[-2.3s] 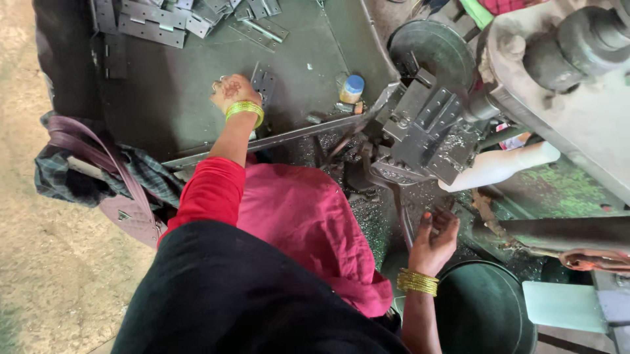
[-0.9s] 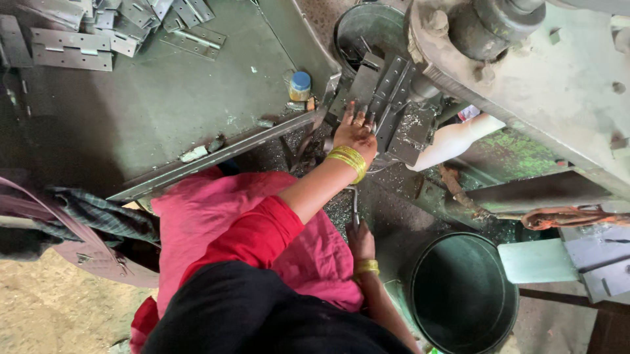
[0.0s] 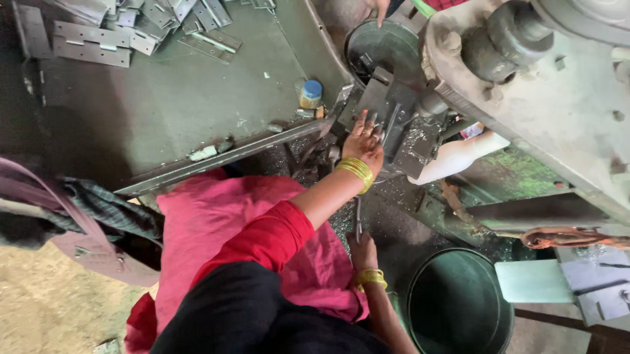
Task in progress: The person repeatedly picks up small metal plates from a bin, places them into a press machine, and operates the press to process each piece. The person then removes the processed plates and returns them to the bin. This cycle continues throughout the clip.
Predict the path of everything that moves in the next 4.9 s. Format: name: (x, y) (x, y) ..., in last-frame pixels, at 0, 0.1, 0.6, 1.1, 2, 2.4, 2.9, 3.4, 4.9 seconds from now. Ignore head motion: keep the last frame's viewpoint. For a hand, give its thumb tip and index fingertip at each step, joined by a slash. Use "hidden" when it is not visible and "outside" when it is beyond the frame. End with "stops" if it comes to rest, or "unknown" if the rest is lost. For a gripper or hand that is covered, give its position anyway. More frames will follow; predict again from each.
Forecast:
bent metal press lever: (357, 218) (366, 220) (362, 217) (380, 224) (376, 222) (359, 226) (365, 223) (359, 227) hidden
steel hinge plate: (392, 128) (395, 122) (398, 101) (385, 154) (395, 146) (392, 147) (395, 129) (402, 110) (398, 133)
left hand: (374, 145)/(373, 134) (378, 141)/(380, 127) (383, 122)/(387, 102) (369, 172)/(373, 155) (377, 160)/(384, 141) (374, 161)/(373, 154) (376, 152)/(378, 136) (384, 125)/(387, 101) outside
right hand: (351, 234)/(360, 238) (355, 237)/(363, 240) (357, 234)/(364, 237) (396, 216)/(405, 209) (369, 232)/(383, 224) (357, 239)/(364, 243) stops

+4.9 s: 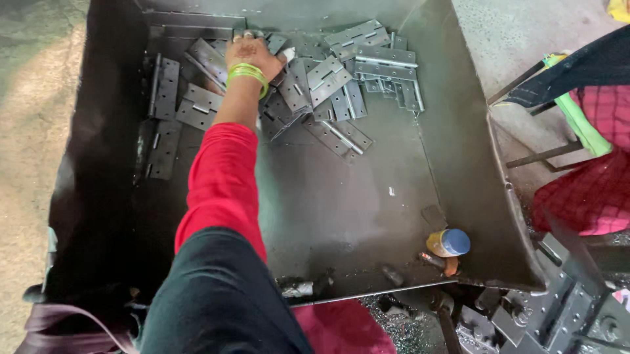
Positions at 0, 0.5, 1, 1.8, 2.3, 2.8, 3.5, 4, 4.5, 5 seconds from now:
steel hinge plate: hidden hidden hidden hidden hidden hidden (290, 300) (290, 300) (296, 180) outside
pile of steel hinges: (285, 84) (297, 96) (298, 100) (286, 140) (289, 151) (301, 152) (311, 157) stops
left hand: (289, 54)/(259, 41) (360, 36)/(349, 22) (386, 70)/(383, 54) (340, 91)/(332, 74) (233, 81)/(225, 71) (272, 125)/(255, 114) outside outside (308, 187)/(318, 164) (439, 351)/(437, 322)

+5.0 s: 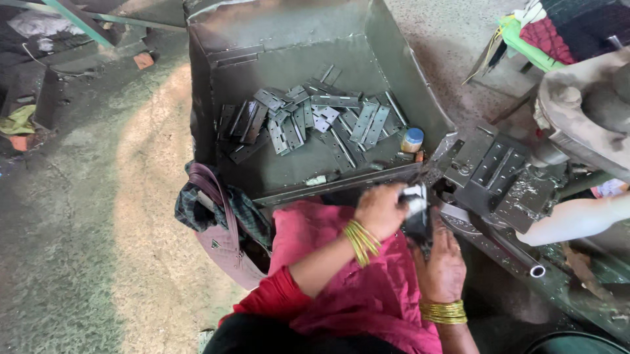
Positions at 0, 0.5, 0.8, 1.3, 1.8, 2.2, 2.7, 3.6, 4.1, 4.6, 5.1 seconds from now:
bent metal press lever: (512, 251) (512, 251) (512, 251) (512, 251) (512, 251) (512, 251) (476, 249) (456, 250) (456, 244) (480, 235) (523, 237)
steel hinge plate: (498, 167) (498, 167) (498, 167) (498, 167) (498, 167) (498, 167) (498, 167) (497, 143) (499, 142) (499, 142) hidden
steel hinge plate: (417, 216) (422, 259) (431, 238) (476, 200) (481, 198) (439, 219) (469, 197) (475, 179) stops
left hand: (405, 204)/(402, 190) (422, 240)/(416, 234) (414, 278)/(428, 237) (456, 197)/(467, 180) (449, 192)/(476, 170) (429, 216)/(438, 196) (459, 223)/(478, 207) (457, 199)/(464, 187) (349, 163)/(347, 150) (349, 159)/(345, 150) (330, 172)/(325, 162)
right hand: (413, 242)/(441, 211) (425, 269)/(421, 252) (420, 268)/(417, 247) (482, 213)/(468, 202) (468, 213)/(476, 200) (426, 236)/(429, 231) (478, 259)/(484, 254) (449, 268)/(464, 264) (465, 257)/(472, 256) (502, 234)/(505, 233) (514, 233)/(517, 232)

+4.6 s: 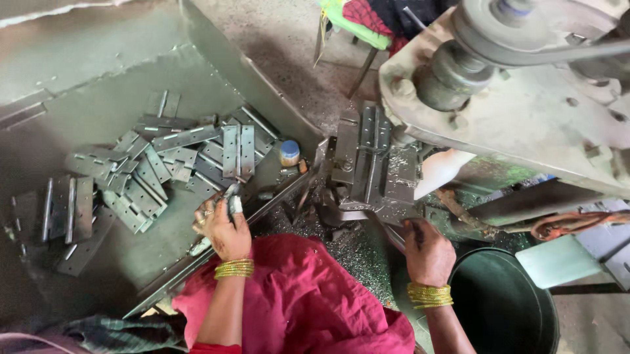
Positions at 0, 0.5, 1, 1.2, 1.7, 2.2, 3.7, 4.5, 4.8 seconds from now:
bent metal press lever: (393, 235) (426, 228) (422, 228) (404, 227) (378, 237) (373, 240) (410, 242) (380, 239) (368, 249)
steel hinge plate: (370, 175) (370, 175) (370, 175) (370, 175) (365, 167) (368, 157) (384, 204) (373, 165) (381, 168)
left hand: (240, 207)/(231, 198) (226, 222)/(215, 215) (221, 198)/(207, 192) (262, 191)/(249, 179) (367, 195)/(362, 178) (363, 182)/(356, 164) (362, 221)/(364, 208) (362, 182)/(358, 173) (363, 185)/(361, 174)
right hand: (408, 226)/(410, 222) (418, 226)/(419, 222) (403, 236)/(410, 219) (384, 234)/(396, 220) (380, 256)/(388, 250) (374, 266)/(383, 260) (408, 249)/(417, 235) (378, 247)/(384, 236) (361, 266)/(369, 267)

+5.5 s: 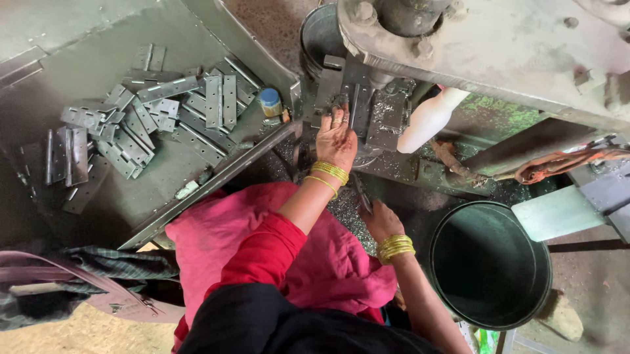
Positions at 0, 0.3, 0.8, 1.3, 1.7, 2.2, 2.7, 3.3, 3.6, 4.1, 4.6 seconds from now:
bent metal press lever: (363, 197) (359, 209) (360, 202) (363, 209) (360, 191) (362, 192) (365, 200) (357, 216) (357, 211) stops
steel hinge plate: (355, 108) (355, 110) (352, 93) (352, 92) (352, 92) (352, 92) (356, 128) (349, 84) hidden hidden hidden
steel hinge plate: (222, 101) (222, 101) (222, 101) (222, 101) (228, 105) (291, 133) (354, 133) (352, 121) (354, 110) (363, 99) (356, 98)
left hand: (345, 132)/(343, 114) (343, 133)/(340, 106) (346, 122)/(339, 105) (308, 135)/(305, 121) (238, 138)/(222, 113) (284, 138)/(285, 122) (344, 147)/(345, 138) (346, 134)/(345, 127) (343, 140)/(341, 122) (351, 127)/(350, 106) (348, 128)/(348, 110)
right hand: (358, 214)/(371, 216) (354, 218)/(366, 220) (355, 222)/(367, 222) (360, 225)/(369, 223) (369, 200)/(377, 193) (367, 200)/(373, 198) (364, 218)/(374, 207) (357, 222)/(368, 224) (355, 225)/(366, 228) stops

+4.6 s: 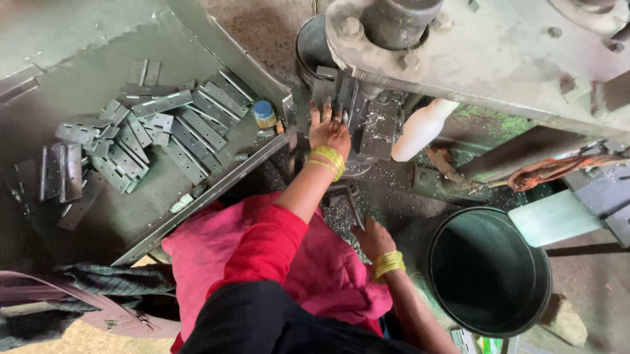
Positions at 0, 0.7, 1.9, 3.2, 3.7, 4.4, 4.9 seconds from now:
bent metal press lever: (355, 211) (385, 194) (355, 214) (356, 220) (354, 214) (363, 220) (356, 212)
steel hinge plate: (348, 100) (364, 146) (352, 120) (351, 105) (348, 103) (347, 95) (347, 95)
left hand: (341, 130)/(341, 112) (349, 169)/(352, 154) (341, 137)/(344, 119) (344, 127)/(344, 113) (339, 125)/(338, 106) (248, 152)/(241, 138) (204, 148)/(182, 153)
right hand: (354, 228)/(365, 229) (388, 206)/(394, 193) (355, 223)/(356, 230) (352, 226)/(364, 223) (349, 225)/(361, 228) (370, 212)/(381, 203) (363, 200)/(370, 194)

